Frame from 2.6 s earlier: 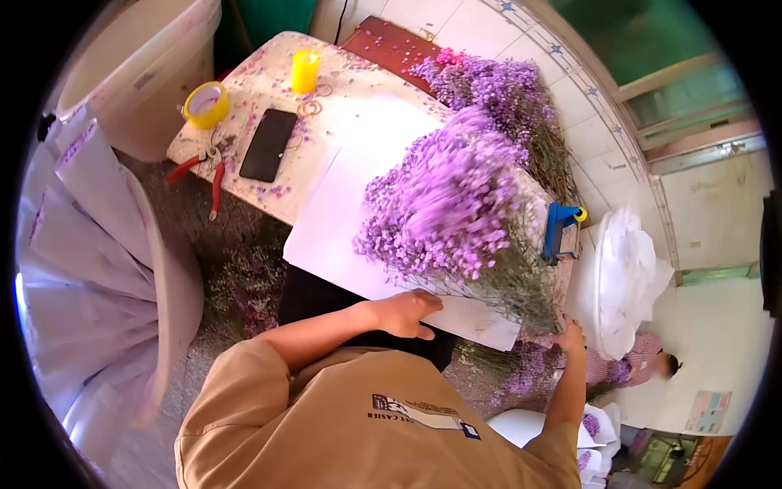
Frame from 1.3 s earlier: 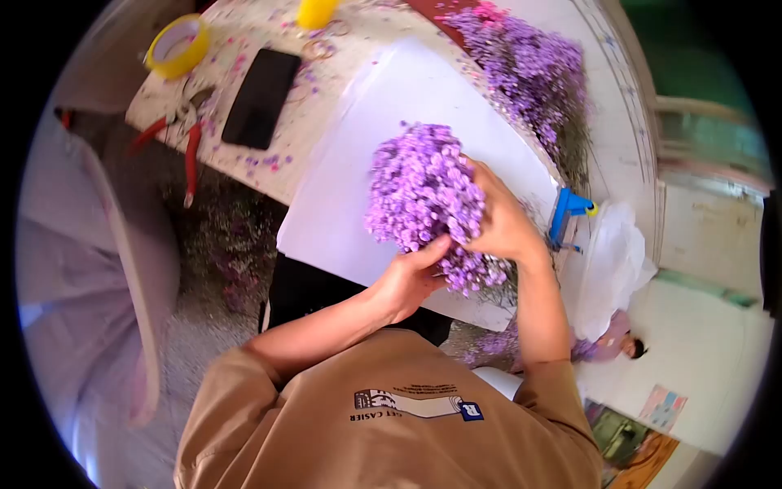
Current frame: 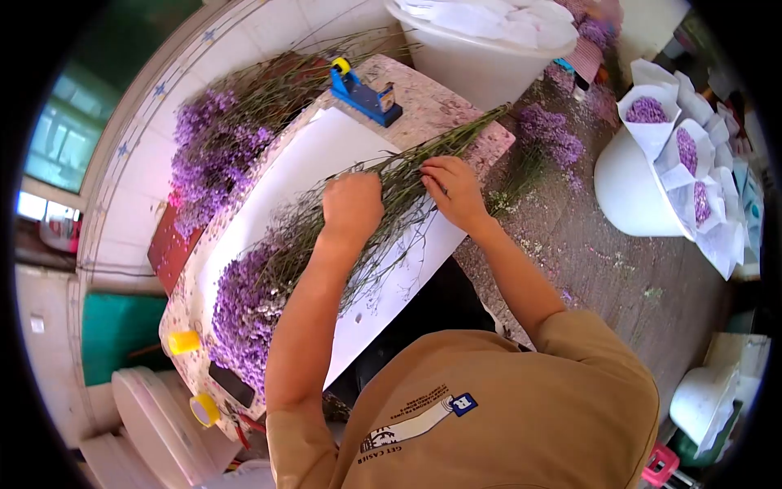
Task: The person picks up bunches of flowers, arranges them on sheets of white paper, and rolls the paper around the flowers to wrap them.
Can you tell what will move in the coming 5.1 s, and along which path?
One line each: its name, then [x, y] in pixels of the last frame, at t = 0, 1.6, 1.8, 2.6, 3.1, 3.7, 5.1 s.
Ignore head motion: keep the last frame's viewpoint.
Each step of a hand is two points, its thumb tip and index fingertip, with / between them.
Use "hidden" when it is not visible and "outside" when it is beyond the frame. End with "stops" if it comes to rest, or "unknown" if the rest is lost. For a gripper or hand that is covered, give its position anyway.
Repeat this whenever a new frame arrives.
large bunch of purple flowers: [324, 244] [309, 277] [309, 277] [298, 305] [298, 311] [302, 295] [296, 324]
white wrapping paper sheet: [312, 171] [312, 171] [312, 171] [312, 171] [312, 171] [312, 171] [392, 266]
small purple flower sprig: hidden [73, 334] [89, 202] hidden hidden hidden hidden
right hand: [430, 179]/[429, 171] [447, 130]/[460, 117] [447, 130]/[460, 118] [202, 275]/[219, 238] [288, 369]/[248, 334] [288, 340]/[263, 323] [277, 359]/[252, 347]

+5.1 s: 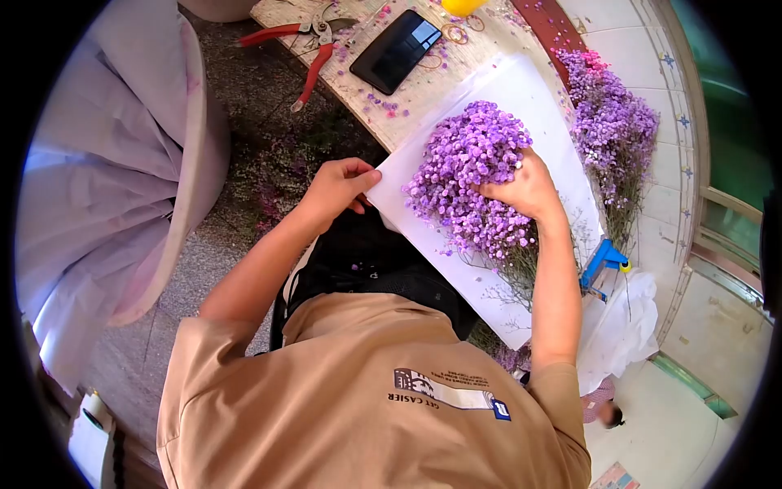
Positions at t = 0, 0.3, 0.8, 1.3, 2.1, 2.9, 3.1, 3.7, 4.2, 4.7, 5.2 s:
large bunch of purple flowers: [477, 189] [477, 187] [480, 187] [479, 243] hidden hidden hidden hidden hidden hidden hidden
white wrapping paper sheet: [458, 251] [454, 252] [471, 269] [570, 204] [552, 241] [536, 221] [544, 205] [558, 207] [542, 213] [552, 224] [541, 251]
left hand: [378, 173]/[377, 176] [378, 172]/[379, 178] [417, 236]/[449, 232] [483, 224]/[490, 213] [511, 199]/[567, 183] [491, 186]/[540, 184] [530, 180]/[531, 168] [529, 179]/[557, 162] [532, 172]/[530, 157] [530, 199]/[572, 191] [518, 264]/[557, 222]
right hand: [480, 188]/[491, 144] [480, 187]/[492, 143] [477, 187]/[494, 132] [470, 218]/[468, 192] [527, 229]/[547, 174] [517, 259]/[548, 212] [548, 244]/[549, 193] [545, 242]/[576, 201] [549, 241]/[552, 202] [543, 256]/[571, 224] [519, 290]/[550, 264]

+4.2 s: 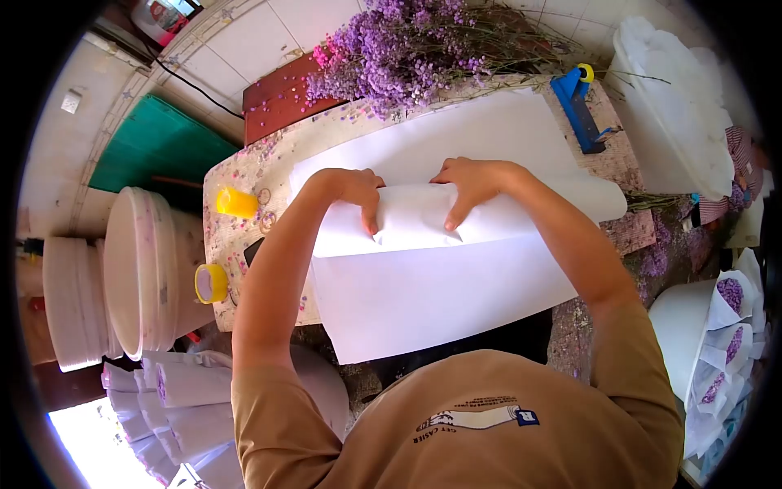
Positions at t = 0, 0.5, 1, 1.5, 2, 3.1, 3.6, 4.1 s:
white wrapping paper sheet: [434, 214] [432, 226] [451, 257] [435, 270] [439, 270] [415, 273] [410, 278] [445, 270]
left hand: [366, 234]/[380, 198] [378, 259]/[384, 207] [445, 290]/[418, 233] [448, 297]/[417, 248] [448, 298]/[413, 247] [407, 303]/[385, 270] [411, 327]/[404, 303] [424, 306]/[411, 251]
right hand: [457, 229]/[437, 186] [467, 246]/[441, 200] [486, 292]/[454, 265] [473, 289]/[432, 223] [471, 289]/[431, 222] [420, 267]/[416, 266] [428, 287]/[421, 279] [492, 257]/[476, 207]

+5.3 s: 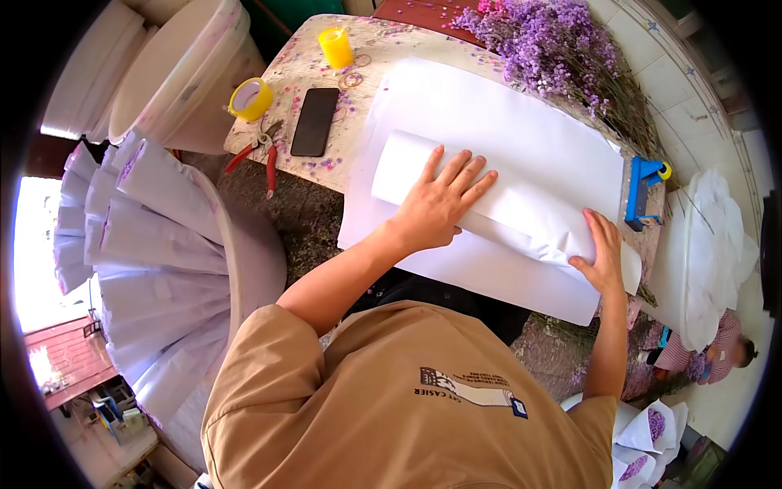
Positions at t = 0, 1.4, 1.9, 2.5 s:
white wrapping paper sheet: [507, 210] [543, 224] [520, 210] [562, 233]
left hand: [457, 225]/[496, 173] [461, 230]/[498, 173] [463, 232]/[495, 173] [499, 192]/[503, 169]
right hand: [569, 262]/[590, 212] [650, 241]/[651, 253] [494, 215]/[509, 237] [684, 206]/[679, 214]

